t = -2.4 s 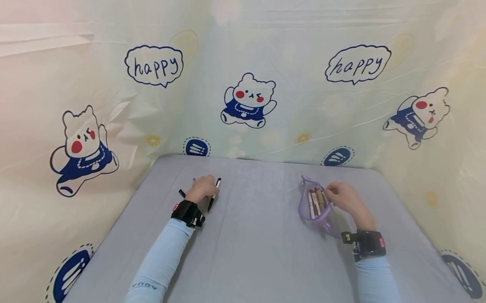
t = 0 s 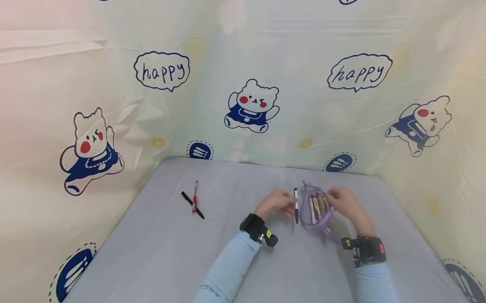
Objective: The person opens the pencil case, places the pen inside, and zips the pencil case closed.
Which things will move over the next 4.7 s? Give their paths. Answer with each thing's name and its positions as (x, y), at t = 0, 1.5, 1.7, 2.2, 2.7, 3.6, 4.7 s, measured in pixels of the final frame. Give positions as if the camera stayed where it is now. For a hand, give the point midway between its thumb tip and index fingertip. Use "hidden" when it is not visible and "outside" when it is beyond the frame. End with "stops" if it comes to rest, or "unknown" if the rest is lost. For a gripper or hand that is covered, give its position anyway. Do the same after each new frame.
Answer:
black and white pen: (296, 205) (316, 210) (313, 207) stops
left hand: (290, 203) (311, 198) (306, 196) (279, 186) (257, 177) (213, 171) (187, 193)

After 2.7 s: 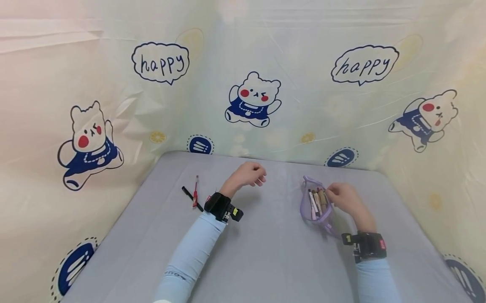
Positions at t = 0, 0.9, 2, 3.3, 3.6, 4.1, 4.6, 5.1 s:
red pen: (196, 192) (196, 192) (196, 194) (234, 186) (247, 189) (268, 196) (289, 201) (301, 203)
left hand: (259, 173) (213, 167) (188, 189) (228, 182) (240, 184) (265, 190) (286, 196) (298, 199)

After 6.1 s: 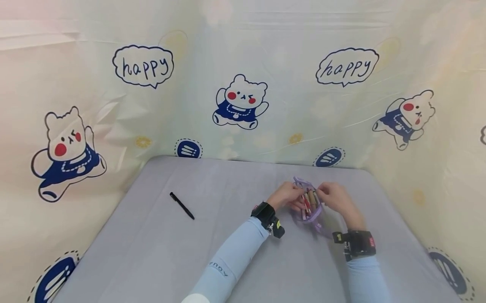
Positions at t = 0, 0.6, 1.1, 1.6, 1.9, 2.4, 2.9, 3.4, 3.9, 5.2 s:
black pen: (182, 206) (182, 206) (182, 206) (182, 206) (182, 206) (182, 206) (182, 206) (182, 206) (182, 205) (213, 193)
left hand: (298, 195) (288, 190) (262, 188) (239, 188) (223, 189) (198, 182) (159, 196) (160, 204) (168, 203) (202, 187)

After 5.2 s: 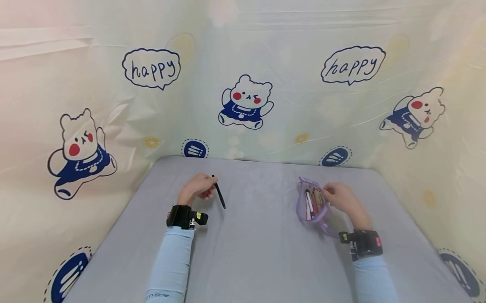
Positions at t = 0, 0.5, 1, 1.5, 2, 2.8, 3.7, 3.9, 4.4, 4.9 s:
black pen: (219, 192) (239, 190) (261, 191) (280, 199) (293, 200) (306, 202) (310, 203) (308, 203) (308, 203) hidden
left hand: (208, 187) (228, 183) (250, 184) (270, 192) (282, 193) (295, 197) (299, 197) (294, 197) (287, 193) (285, 192)
right hand: (316, 193) (316, 193) (313, 193) (313, 193) (311, 193) (310, 193) (310, 194) (310, 194) (310, 195) (299, 200)

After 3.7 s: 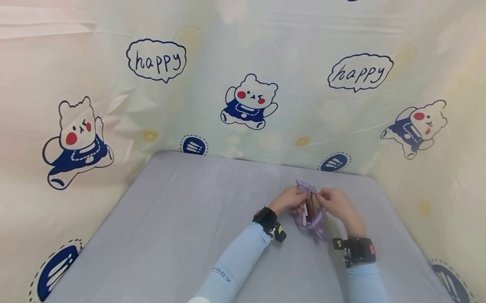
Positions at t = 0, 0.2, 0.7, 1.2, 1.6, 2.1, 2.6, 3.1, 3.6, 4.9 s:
left hand: (299, 201) (293, 201) (287, 196) (284, 194) (281, 195) (282, 195) (282, 196) (282, 196) (280, 197) (285, 211)
right hand: (310, 198) (310, 198) (309, 199) (299, 203) (296, 206) (296, 206) (296, 194) (289, 184) stops

